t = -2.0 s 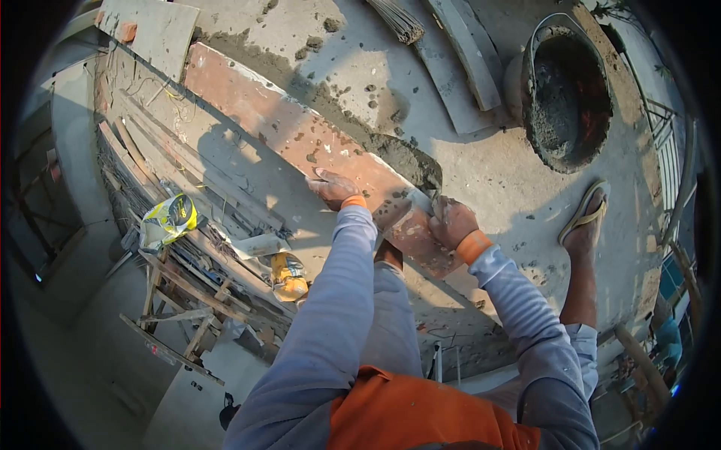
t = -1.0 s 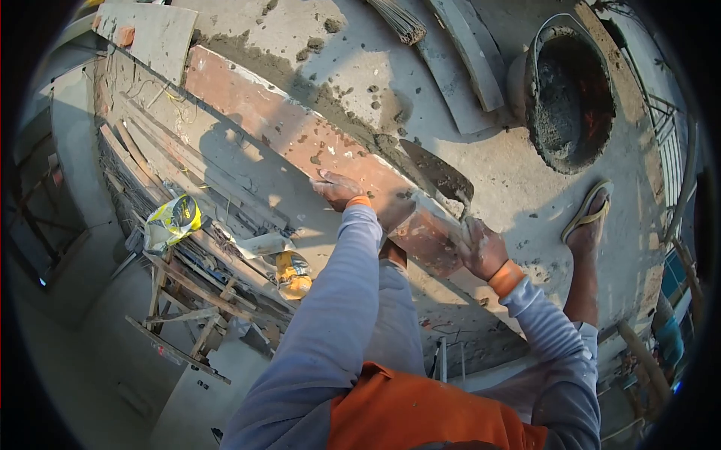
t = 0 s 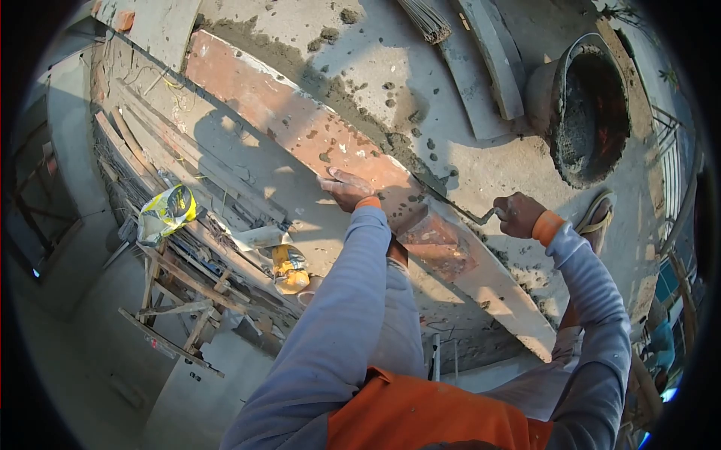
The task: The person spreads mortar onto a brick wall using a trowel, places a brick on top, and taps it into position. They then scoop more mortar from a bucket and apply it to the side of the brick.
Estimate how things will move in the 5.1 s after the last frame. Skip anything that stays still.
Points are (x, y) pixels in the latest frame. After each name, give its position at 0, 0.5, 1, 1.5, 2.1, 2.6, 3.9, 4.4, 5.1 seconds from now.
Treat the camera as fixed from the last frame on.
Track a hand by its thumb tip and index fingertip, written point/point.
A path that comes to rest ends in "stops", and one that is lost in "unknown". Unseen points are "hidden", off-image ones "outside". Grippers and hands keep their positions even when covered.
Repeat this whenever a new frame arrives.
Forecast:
steel trowel with wooden handle: (453, 204) (409, 161) (386, 130) (372, 107) (318, 90) (304, 80) (382, 129) (437, 173) (494, 269)
right hand: (506, 222)/(503, 214) (457, 185)/(451, 172) (425, 153)/(425, 143) (410, 130)/(410, 120) (357, 103)/(358, 93) (347, 92)/(347, 86) (436, 154)/(433, 146) (482, 201)/(484, 190) (513, 334)/(521, 317)

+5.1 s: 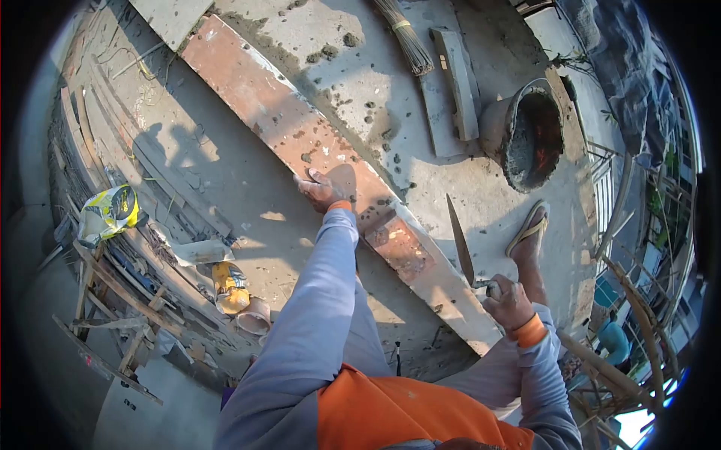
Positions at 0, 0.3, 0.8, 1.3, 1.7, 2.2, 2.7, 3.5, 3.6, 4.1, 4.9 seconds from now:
steel trowel with wooden handle: (463, 250) (519, 265) (614, 195) (588, 234) (624, 319) (603, 377) (614, 362) (563, 319) (571, 306) (615, 292) (579, 294)
left hand: (312, 170)/(295, 177) (306, 180)/(283, 179) (324, 408)/(303, 400) (453, 424)/(437, 416) (502, 416)/(490, 409) (550, 435)/(541, 427) (593, 408)/(587, 401) (500, 348)/(485, 346) (487, 338)/(470, 335) (452, 309)/(431, 310) (460, 320)/(444, 321)
right hand: (488, 301)/(491, 287) (519, 338)/(522, 328) (607, 266)/(611, 244) (588, 295)/(594, 273) (621, 343)/(625, 329) (628, 379)/(631, 370) (629, 364)/(629, 357) (580, 333)/(579, 326) (585, 322)/(584, 315) (610, 311)/(609, 301) (580, 304)/(582, 291)

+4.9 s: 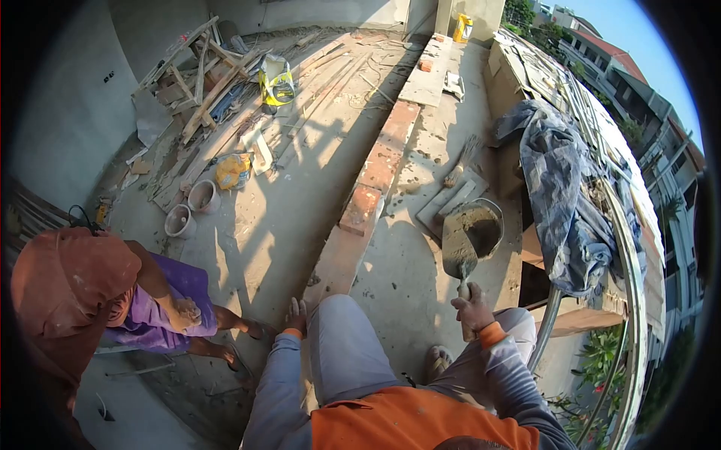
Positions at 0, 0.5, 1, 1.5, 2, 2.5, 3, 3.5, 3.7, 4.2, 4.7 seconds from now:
steel trowel with wooden handle: (460, 254) (462, 260) (426, 251) (406, 251) (430, 221) (421, 230) (390, 240) (375, 251) (369, 255) (366, 309) (359, 303)
left hand: (305, 325)/(300, 302) (314, 342)/(297, 318) (307, 355)/(289, 340) (298, 355)/(290, 339) (299, 358)/(294, 339) (313, 357)/(291, 339) (311, 369)/(290, 347) (304, 368)/(292, 349) (300, 357)/(293, 347) (300, 362)/(288, 355) (270, 430)/(281, 429)
right hand: (455, 301)/(462, 293) (457, 303)/(464, 294) (433, 292)/(439, 281) (415, 283)/(419, 271) (420, 260)/(425, 253) (420, 256)/(423, 252) (397, 260)/(399, 257) (386, 269)/(389, 265) (385, 273)/(386, 269) (396, 297)/(389, 297) (391, 297)/(389, 294)

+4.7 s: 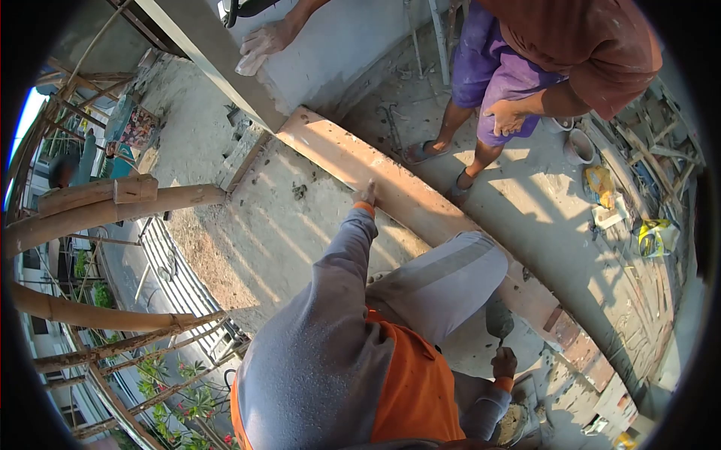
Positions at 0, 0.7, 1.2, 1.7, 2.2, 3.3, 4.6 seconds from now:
steel trowel with wooden handle: (499, 319) (495, 328) (495, 327) (495, 328) (544, 374) (505, 391) (523, 396)
left hand: (373, 178)/(367, 188) (359, 168)/(353, 180) (360, 171)/(352, 180) (356, 169)/(352, 176) (471, 235)/(483, 217) (482, 251)/(487, 230) (487, 251)/(485, 232)
right hand: (496, 353)/(498, 350) (491, 363)/(494, 359) (492, 361)/(495, 358) (490, 366)/(493, 360) (525, 360)/(526, 363) (532, 363)/(521, 367) (542, 369)/(536, 371)

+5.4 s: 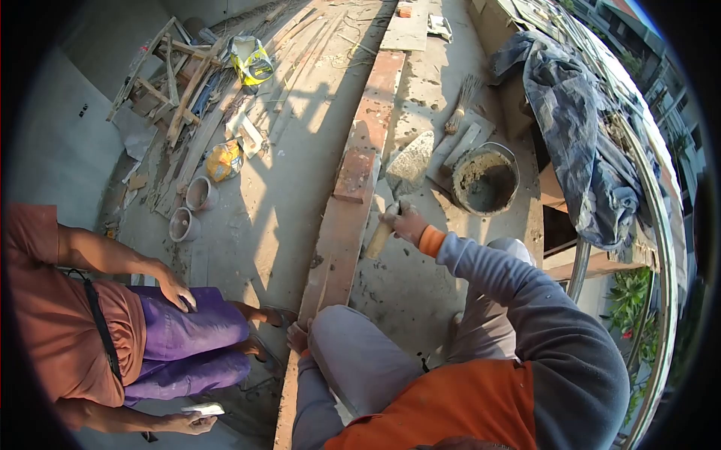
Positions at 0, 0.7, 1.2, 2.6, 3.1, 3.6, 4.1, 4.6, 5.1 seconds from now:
steel trowel with wooden handle: (407, 172) (419, 112) (515, 149) (387, 238) (361, 245) (391, 219) (352, 224) (398, 185) (446, 247)
black mortar bucket: (484, 180) (484, 180) (485, 183) (417, 287) (405, 312) (390, 320) (388, 308) (408, 279) (417, 273)
left hand: (309, 320)/(294, 323) (296, 277)/(271, 268) (357, 265)/(332, 252) (372, 271)/(372, 280) (399, 318)/(395, 295) (414, 318)/(396, 314) (370, 324)/(338, 300) (365, 266)/(366, 279) (389, 245)/(386, 255)
right hand: (381, 217)/(390, 214) (424, 168)/(429, 151) (511, 176)/(516, 176) (396, 273)/(396, 268) (377, 280)/(376, 276) (418, 259)/(421, 256) (391, 271)/(392, 259) (436, 238)/(442, 219) (471, 266)/(472, 265)

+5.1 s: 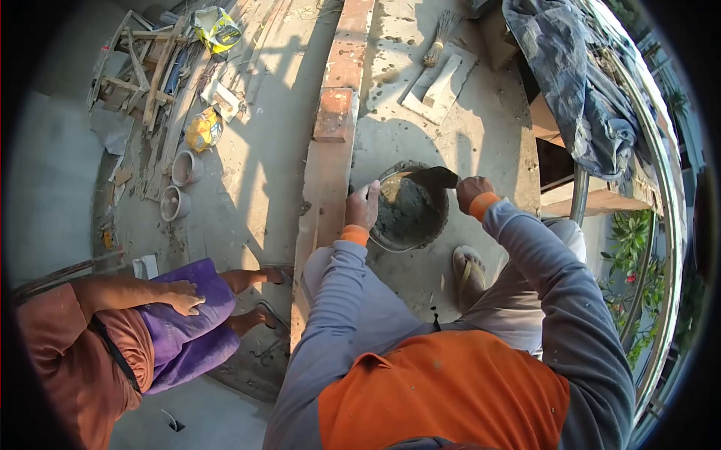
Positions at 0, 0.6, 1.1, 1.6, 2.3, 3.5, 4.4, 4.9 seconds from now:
steel trowel with wooden handle: (435, 178) (409, 208) (408, 222) (422, 192) (424, 190) (428, 230) (403, 212) (427, 209)
black mortar bucket: (407, 207) (404, 212) (400, 214) (400, 213) (404, 213) (402, 222) (400, 210) (401, 218)
left hand: (374, 181)/(372, 192) (383, 187)/(383, 189) (378, 190)/(379, 193) (375, 188)/(376, 192) (383, 186)/(379, 200) (386, 200)/(385, 201) (375, 186)/(374, 197) (383, 188)/(383, 193)
right hand: (464, 197)/(465, 196) (442, 227)/(442, 222) (435, 241)/(437, 238) (440, 203)/(443, 205) (439, 209)/(443, 210) (447, 249)/(449, 247) (434, 227)/(425, 232) (459, 224)/(467, 223)

